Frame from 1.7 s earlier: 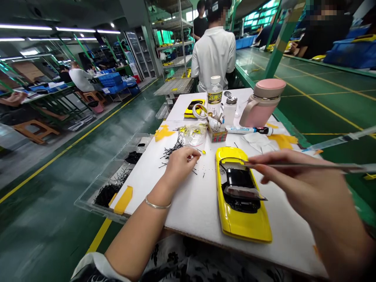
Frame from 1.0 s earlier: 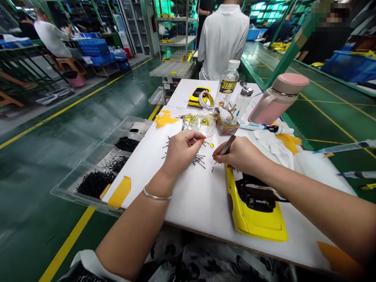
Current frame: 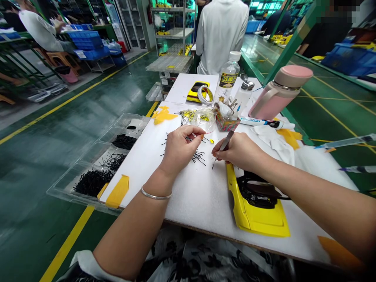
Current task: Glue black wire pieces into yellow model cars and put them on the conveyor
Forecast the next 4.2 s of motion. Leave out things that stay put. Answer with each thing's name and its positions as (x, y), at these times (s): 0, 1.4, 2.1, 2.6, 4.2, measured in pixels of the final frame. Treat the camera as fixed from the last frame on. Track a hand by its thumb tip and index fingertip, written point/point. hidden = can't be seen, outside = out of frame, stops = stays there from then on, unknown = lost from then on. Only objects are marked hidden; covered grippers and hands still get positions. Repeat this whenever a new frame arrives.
metal tweezers: (224, 144) (227, 144) (226, 145) (226, 145) (300, 167)
left hand: (201, 136)/(206, 134) (200, 136)/(205, 134) (200, 136)/(205, 134) (201, 137)/(204, 134) (199, 139)/(196, 135)
right hand: (218, 154)/(213, 157) (221, 156)/(217, 159) (223, 157)/(217, 160) (221, 158)/(216, 159) (292, 182)/(301, 190)

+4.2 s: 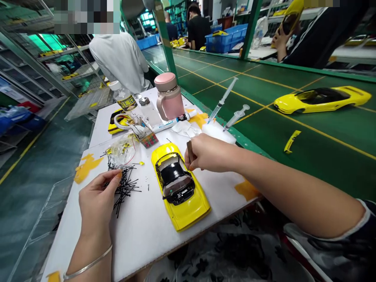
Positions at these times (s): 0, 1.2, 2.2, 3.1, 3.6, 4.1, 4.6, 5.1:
metal tweezers: (190, 153) (189, 152) (200, 158) stops

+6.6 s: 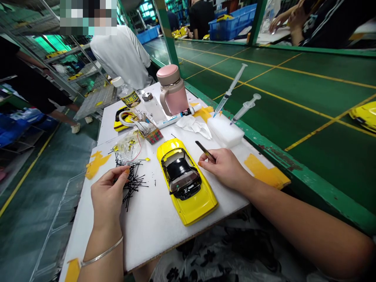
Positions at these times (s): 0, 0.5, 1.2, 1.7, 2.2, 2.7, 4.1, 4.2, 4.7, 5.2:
metal tweezers: (206, 153) (204, 154) (203, 155) (202, 155) (206, 162) (223, 152) (223, 156) stops
right hand: (200, 163)/(200, 166) (201, 163)/(201, 168) (202, 164)/(203, 169) (201, 164)/(204, 169) (201, 165)/(202, 171) (212, 153)/(212, 163) (205, 162)/(203, 162) stops

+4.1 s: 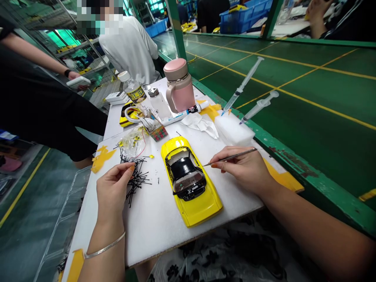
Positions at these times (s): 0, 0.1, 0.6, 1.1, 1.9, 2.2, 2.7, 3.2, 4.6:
metal tweezers: (230, 157) (230, 157) (230, 157) (230, 158) (231, 157) (231, 157) (231, 158) (233, 154) (217, 175)
right hand: (211, 163)/(209, 163) (211, 163)/(209, 163) (210, 163)/(208, 163) (211, 163)/(209, 163) (211, 164)/(210, 163) (211, 163)/(209, 163) (211, 164)/(209, 163) (224, 156)/(210, 157) (221, 173)/(204, 170)

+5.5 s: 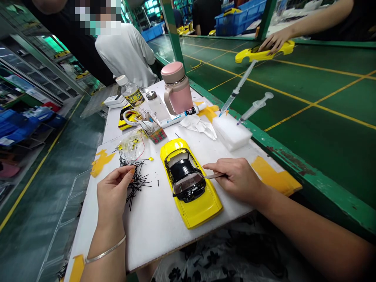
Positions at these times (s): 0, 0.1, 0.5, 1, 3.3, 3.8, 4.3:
metal tweezers: (216, 175) (214, 177) (215, 177) (216, 178) hidden (90, 191) (110, 162)
thin glue applicator needle: (136, 167) (136, 167) (136, 166) (136, 167) (84, 171) hidden hidden
left hand: (135, 170)/(134, 166) (134, 169)/(134, 166) (135, 170)/(134, 167) (135, 170)/(134, 166) (82, 175)/(85, 170) (10, 209)/(26, 200) (25, 196)/(33, 192)

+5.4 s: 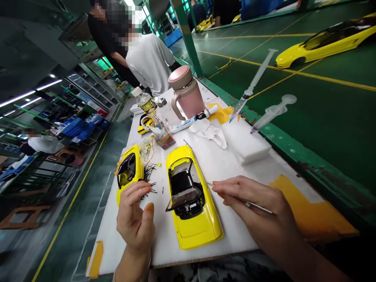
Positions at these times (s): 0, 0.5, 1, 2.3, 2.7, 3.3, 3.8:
metal tweezers: (242, 200) (239, 199) (239, 198) (239, 198) (241, 199) (241, 199) (291, 196)
thin glue applicator needle: (152, 191) (151, 190) (151, 190) (152, 190) (153, 190) (153, 190) (141, 198)
left hand: (150, 201)/(149, 191) (146, 200)/(149, 193) (142, 199)/(148, 194) (141, 200)/(150, 200) (142, 199)/(151, 199) (142, 199)/(150, 199) (129, 204)/(141, 203)
right hand: (223, 192)/(214, 193) (221, 193)/(211, 195) (221, 192)/(212, 194) (222, 193)/(212, 196) (224, 193)/(215, 195) (224, 193)/(214, 196) (248, 181)/(233, 176)

